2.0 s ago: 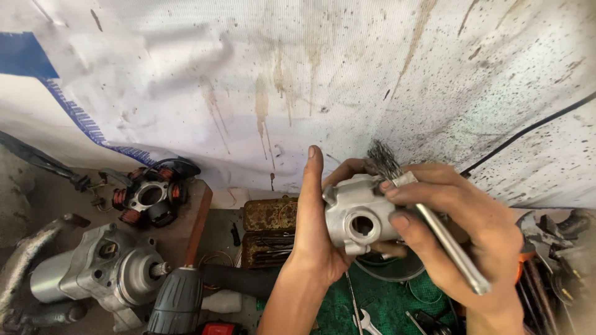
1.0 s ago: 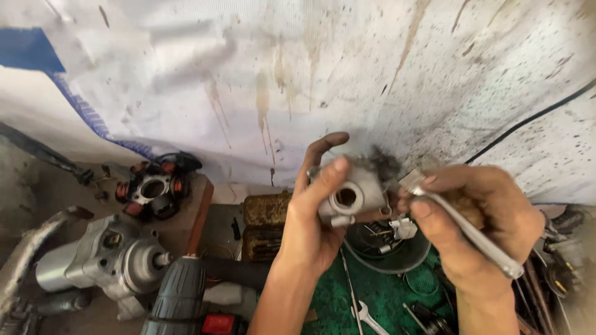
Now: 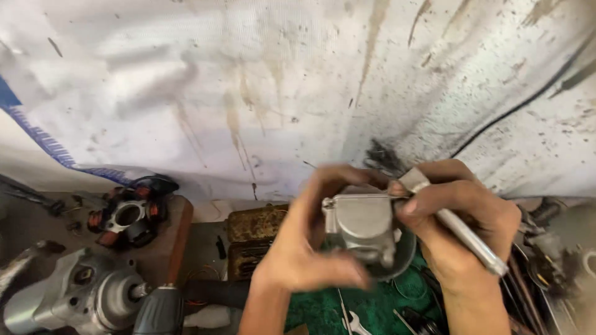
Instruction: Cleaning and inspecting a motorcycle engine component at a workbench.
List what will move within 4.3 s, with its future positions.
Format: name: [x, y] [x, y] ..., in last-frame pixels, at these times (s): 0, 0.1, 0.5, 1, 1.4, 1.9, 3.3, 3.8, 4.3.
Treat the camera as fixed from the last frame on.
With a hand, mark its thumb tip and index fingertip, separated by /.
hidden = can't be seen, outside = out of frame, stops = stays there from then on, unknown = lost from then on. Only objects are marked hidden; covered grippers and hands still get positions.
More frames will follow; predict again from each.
gray metal carburetor float bowl: [363, 226] [370, 224] [313, 200] [315, 197] [325, 202] [322, 200] [316, 211] [322, 214] [321, 213]
metal-handled wire brush: [440, 209] [448, 205] [417, 222] [379, 257] [400, 232] [391, 250] [387, 249] [388, 269] [383, 264]
left hand: [362, 280]/[362, 177] [404, 270]/[376, 187] [293, 189]/[313, 159] [262, 182]/[308, 172] [273, 184]/[311, 173] [268, 181]/[312, 169] [281, 175]/[316, 172] [285, 178]/[319, 175] [287, 178]/[321, 178]
right hand: [403, 210]/[414, 208] [407, 203]/[420, 201] [399, 213]/[410, 191] [354, 247]/[377, 238] [381, 207]/[402, 209] [371, 234]/[396, 232] [357, 229]/[384, 233] [357, 251]/[380, 248] [350, 248]/[377, 252]

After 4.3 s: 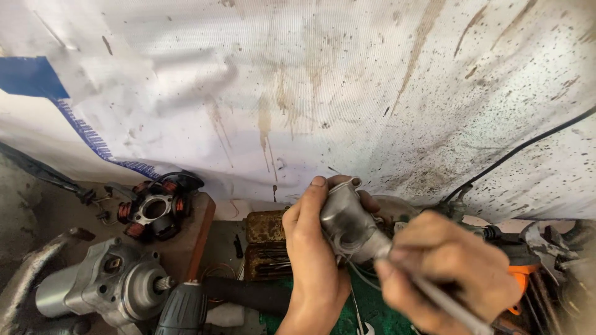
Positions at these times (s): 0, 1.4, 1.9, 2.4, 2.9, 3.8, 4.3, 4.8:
gray metal carburetor float bowl: [347, 221] [349, 214] [351, 219] [349, 224] [378, 217] [350, 226] [353, 222] [334, 221]
metal-handled wire brush: [414, 279] [425, 270] [388, 293] [415, 283] [430, 285] [427, 281] [429, 279] [435, 285]
left hand: [316, 183]/[349, 186] [294, 173]/[350, 178] [297, 180]/[355, 179] [271, 190]/[354, 179] [339, 184]/[373, 158] [274, 196]/[349, 173] [279, 226]/[348, 169] [254, 228]/[324, 169]
right hand: [380, 260]/[409, 267] [394, 242]/[422, 252] [356, 271]/[384, 270] [389, 268]/[419, 279] [402, 262]/[434, 267] [394, 269]/[429, 271] [396, 265]/[432, 274] [409, 273]/[443, 274]

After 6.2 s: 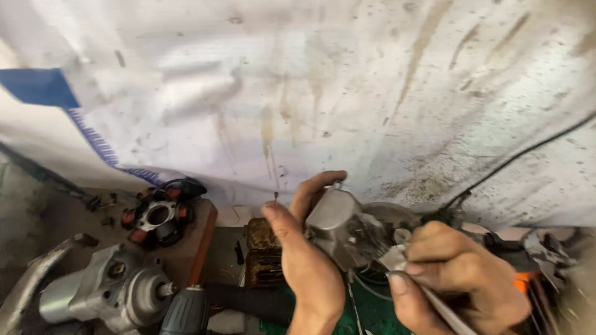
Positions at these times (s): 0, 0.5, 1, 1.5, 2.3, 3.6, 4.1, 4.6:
gray metal carburetor float bowl: [341, 229] [350, 232] [351, 235] [347, 242] [337, 230] [343, 226] [357, 217] [346, 217]
metal-handled wire brush: [420, 288] [408, 288] [414, 284] [433, 289] [418, 260] [412, 270] [443, 232] [438, 246]
left hand: [264, 207]/[337, 178] [272, 199]/[357, 182] [268, 201]/[362, 182] [261, 201]/[360, 185] [286, 193]/[338, 175] [316, 191]/[344, 174] [335, 192]/[345, 169] [335, 187]/[344, 168]
right hand: [395, 268]/[424, 274] [379, 273]/[413, 279] [392, 270]/[426, 283] [410, 274]/[442, 280] [392, 235]/[414, 243] [386, 258]/[410, 250] [430, 226]/[428, 212] [420, 242]/[420, 232]

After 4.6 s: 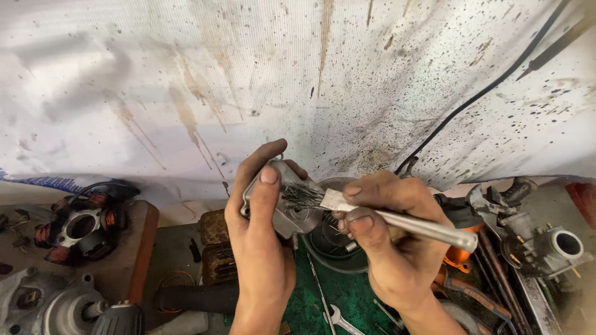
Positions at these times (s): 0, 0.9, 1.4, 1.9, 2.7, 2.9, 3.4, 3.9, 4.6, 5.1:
gray metal carburetor float bowl: [287, 199] [287, 203] [288, 204] [296, 204] [309, 207] [303, 210] [309, 212] [297, 210] [307, 211] [308, 209]
metal-handled wire brush: [378, 217] [383, 218] [381, 220] [379, 239] [396, 212] [381, 250] [398, 218] [383, 241] [405, 211] [393, 238]
left hand: [269, 169]/[282, 147] [264, 173]/[281, 159] [260, 172]/[281, 160] [255, 172]/[292, 162] [261, 172]/[304, 163] [257, 176]/[301, 166] [261, 176]/[302, 168] [252, 177]/[293, 166] [267, 178]/[301, 170] [266, 176]/[304, 166]
right hand: [360, 215]/[361, 205] [365, 208]/[371, 207] [361, 213]/[370, 214] [352, 226]/[360, 218] [380, 200]/[383, 201] [359, 242]/[367, 227] [387, 208]/[387, 209] [367, 234]/[370, 215] [386, 199]/[390, 206] [372, 228]/[373, 224]

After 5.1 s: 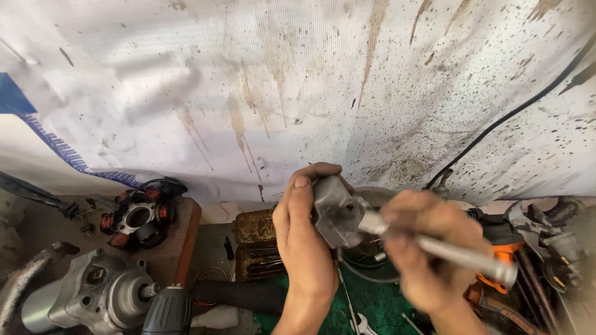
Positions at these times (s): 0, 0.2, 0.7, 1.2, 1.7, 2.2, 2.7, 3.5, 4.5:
gray metal carburetor float bowl: [337, 212] [333, 218] [324, 202] [318, 202] [329, 205] [321, 205] [330, 206] [300, 201] [317, 204]
metal-handled wire brush: [421, 244] [439, 241] [405, 255] [413, 233] [417, 229] [419, 236] [427, 230] [418, 232] [422, 237]
left hand: [299, 179]/[334, 172] [294, 183]/[331, 174] [278, 178]/[313, 164] [271, 178]/[310, 170] [282, 178]/[322, 168] [268, 180]/[312, 171] [281, 178]/[325, 169] [249, 180]/[290, 165] [266, 184]/[307, 169]
right hand: [401, 233]/[401, 230] [420, 228]/[420, 217] [375, 232]/[385, 229] [384, 220]/[405, 237] [386, 215]/[402, 231] [389, 223]/[404, 238] [397, 215]/[414, 230] [388, 219]/[403, 235] [400, 223]/[411, 238]

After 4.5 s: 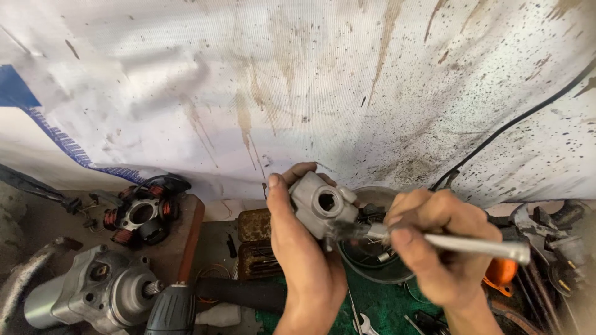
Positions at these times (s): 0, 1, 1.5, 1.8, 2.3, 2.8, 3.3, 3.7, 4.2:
gray metal carburetor float bowl: [321, 205] [332, 205] [324, 207] [319, 206] [322, 206] [316, 206] [337, 209] [339, 212] [333, 210]
metal-handled wire brush: [428, 240] [430, 234] [430, 237] [435, 238] [445, 234] [451, 227] [441, 238] [435, 244] [443, 234]
left hand: [269, 184]/[311, 169] [282, 184]/[323, 170] [273, 186]/[313, 173] [268, 184]/[309, 170] [272, 184]/[310, 170] [264, 185]/[303, 168] [285, 186]/[324, 168] [288, 189]/[326, 173] [282, 187]/[322, 170]
right hand: [405, 225]/[416, 241] [398, 224]/[416, 239] [399, 227]/[418, 242] [402, 224]/[421, 241] [411, 221]/[425, 236] [419, 216]/[438, 238] [417, 234]/[431, 244] [401, 233]/[418, 243] [414, 228]/[430, 240]

